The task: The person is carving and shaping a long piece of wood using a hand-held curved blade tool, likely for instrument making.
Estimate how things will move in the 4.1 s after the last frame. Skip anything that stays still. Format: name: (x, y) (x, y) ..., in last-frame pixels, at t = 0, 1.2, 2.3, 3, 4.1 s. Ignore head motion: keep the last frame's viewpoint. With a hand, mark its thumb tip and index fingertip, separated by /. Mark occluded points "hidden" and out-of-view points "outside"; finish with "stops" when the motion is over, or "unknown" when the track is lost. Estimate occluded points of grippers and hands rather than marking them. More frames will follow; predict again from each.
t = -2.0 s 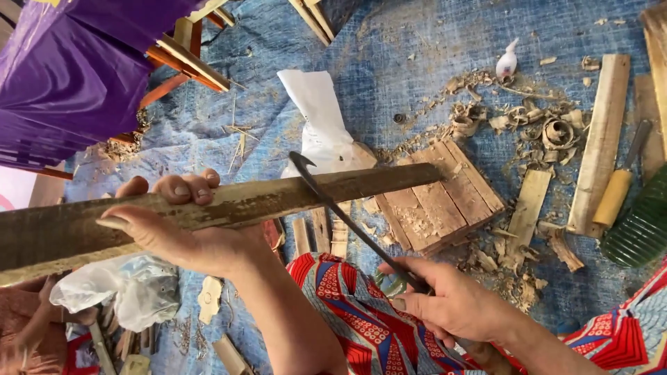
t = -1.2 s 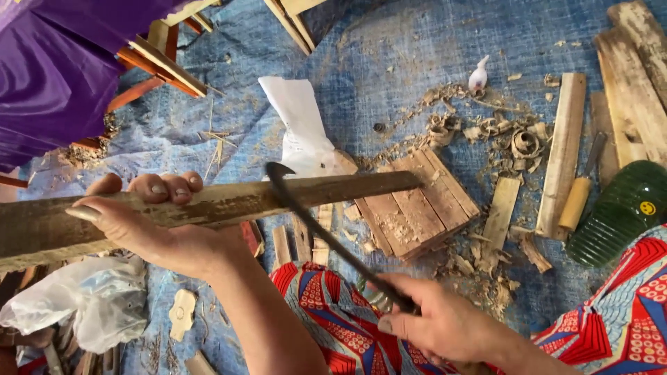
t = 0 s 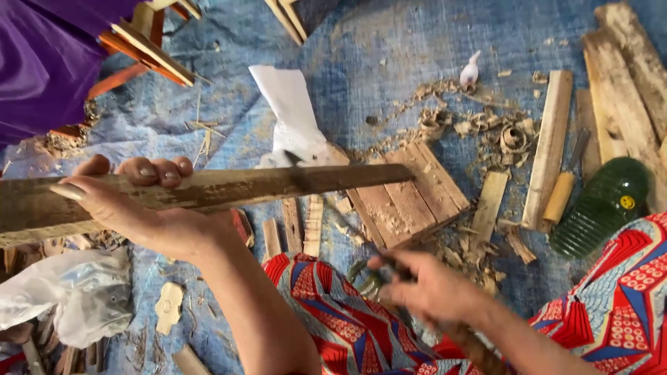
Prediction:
long tapered wooden plank: (198, 192) (198, 200) (204, 199) (194, 192) (233, 150)
curved blade with wooden handle: (396, 269) (395, 269) (416, 263) (430, 246) (498, 257)
left hand: (81, 193)/(107, 165) (102, 200)/(115, 171) (114, 190)/(126, 168) (107, 175)/(120, 154) (191, 133)/(212, 117)
right hand: (390, 299)/(374, 267) (385, 304)/(378, 284) (403, 280)/(407, 281) (408, 257)/(413, 256) (482, 268)/(491, 262)

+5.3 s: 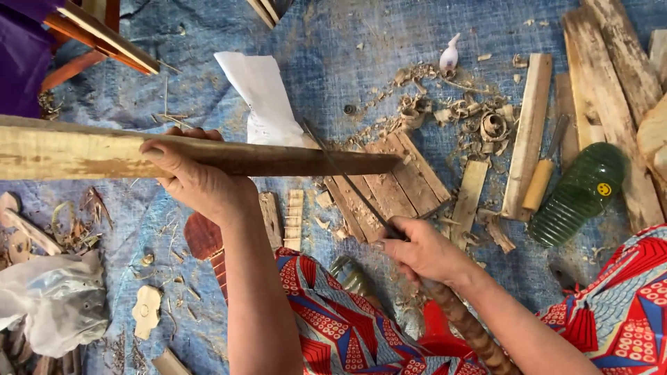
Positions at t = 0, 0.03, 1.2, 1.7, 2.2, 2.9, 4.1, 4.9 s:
long tapered wooden plank: (198, 156) (200, 156) (205, 154) (201, 148) (200, 148) (201, 153) (164, 159) (147, 167)
curved blade with wooden handle: (396, 233) (397, 234) (404, 234) (412, 222) (399, 226) (413, 230) (424, 225) (417, 242)
left hand: (146, 143)/(168, 137) (145, 142)/(168, 136) (139, 144)/(167, 131) (143, 134)/(162, 130) (143, 131)/(161, 129) (148, 138)/(169, 133) (159, 125)/(125, 161) (103, 171)/(128, 147)
right hand: (381, 246)/(382, 245) (381, 246)/(382, 246) (391, 243)/(396, 245) (391, 237)/(399, 238) (382, 242)/(388, 241) (394, 238)/(401, 239) (410, 230)/(413, 234) (401, 255)/(398, 245)

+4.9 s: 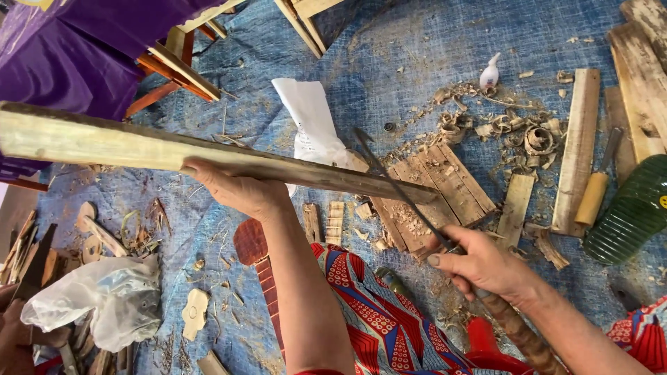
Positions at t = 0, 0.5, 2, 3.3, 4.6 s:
long tapered wooden plank: (214, 159) (228, 168) (238, 166) (241, 157) (254, 157)
curved blade with wooden handle: (450, 247) (423, 257) (426, 279) (432, 264) (440, 273)
left hand: (182, 158)/(198, 143) (199, 174)/(200, 157) (214, 155)/(215, 157) (216, 150)/(214, 146) (226, 142)/(209, 145)
right hand: (434, 258)/(431, 250) (405, 284)/(404, 271) (410, 293)/(413, 283) (415, 288)/(419, 279) (426, 303)/(427, 293)

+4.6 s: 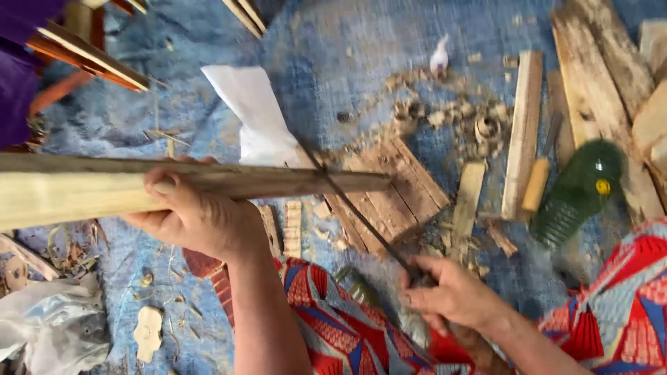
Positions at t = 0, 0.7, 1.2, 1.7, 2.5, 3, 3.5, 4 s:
long tapered wooden plank: (188, 183) (179, 181) (169, 184) (174, 183) (168, 179) (172, 179) (173, 169) (170, 181)
curved blade with wooden handle: (414, 274) (415, 271) (416, 272) (417, 270) (422, 268) (420, 270) (419, 297) (419, 273)
left hand: (144, 174)/(127, 175) (152, 170)/(144, 174) (153, 170)/(138, 172) (158, 169)/(142, 175) (162, 168)/(140, 173) (154, 169)/(132, 171) (157, 163)/(139, 164) (152, 164)/(137, 167)
right hand: (402, 308)/(403, 297) (399, 295)/(402, 286) (402, 291)/(404, 283) (401, 310)/(408, 304) (408, 295)/(413, 287) (406, 313)/(412, 306) (403, 323)/(407, 311) (407, 296)/(410, 288)

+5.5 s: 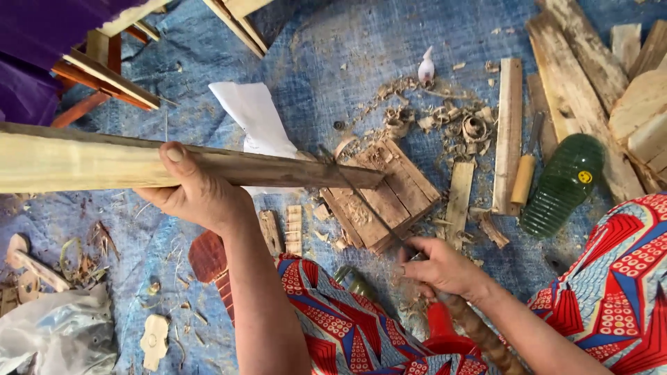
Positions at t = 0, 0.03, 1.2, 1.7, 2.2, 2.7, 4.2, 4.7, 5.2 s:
long tapered wooden plank: (188, 166) (187, 166) (188, 160) (189, 167) (189, 166) (190, 165) (206, 148) stops
curved blade with wooden handle: (413, 253) (412, 255) (405, 275) (413, 250) (414, 247) (414, 247) (410, 248) (410, 244) (411, 237)
left hand: (160, 145)/(136, 158) (161, 145)/(138, 158) (161, 146)/(150, 155) (160, 153)/(151, 158) (159, 148)/(145, 154) (159, 147)/(143, 152) (143, 125)/(130, 126) (160, 129)/(139, 134) (161, 131)/(136, 135)
right hand: (402, 271)/(402, 267) (400, 272)/(403, 267) (393, 297)/(396, 291) (400, 268)/(401, 263) (405, 267)/(405, 260) (402, 267)/(405, 262) (398, 263)/(400, 259) (397, 261)/(398, 255) (401, 253)/(400, 249)

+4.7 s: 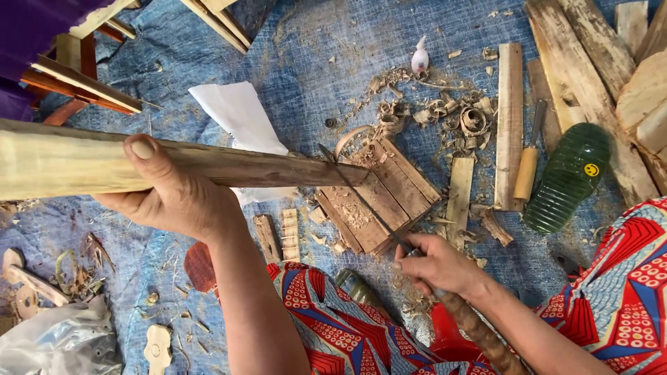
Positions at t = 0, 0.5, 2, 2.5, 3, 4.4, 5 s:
long tapered wooden plank: (182, 165) (186, 165) (143, 191) (184, 202) (201, 180) (274, 130) (201, 159)
curved blade with wooden handle: (410, 250) (410, 242) (462, 214) (424, 246) (424, 246) (424, 246) (452, 231)
left hand: (131, 148)/(111, 152) (133, 150)/(108, 153) (75, 206)/(125, 181) (67, 215)/(117, 177) (89, 200)/(136, 150) (246, 151)/(215, 105) (187, 150)/(189, 137)
right hand: (396, 269)/(397, 263) (400, 260)/(399, 255) (448, 230)/(468, 229) (397, 226)/(369, 235) (402, 270)/(399, 227) (407, 251)/(403, 210) (427, 250)/(433, 208)

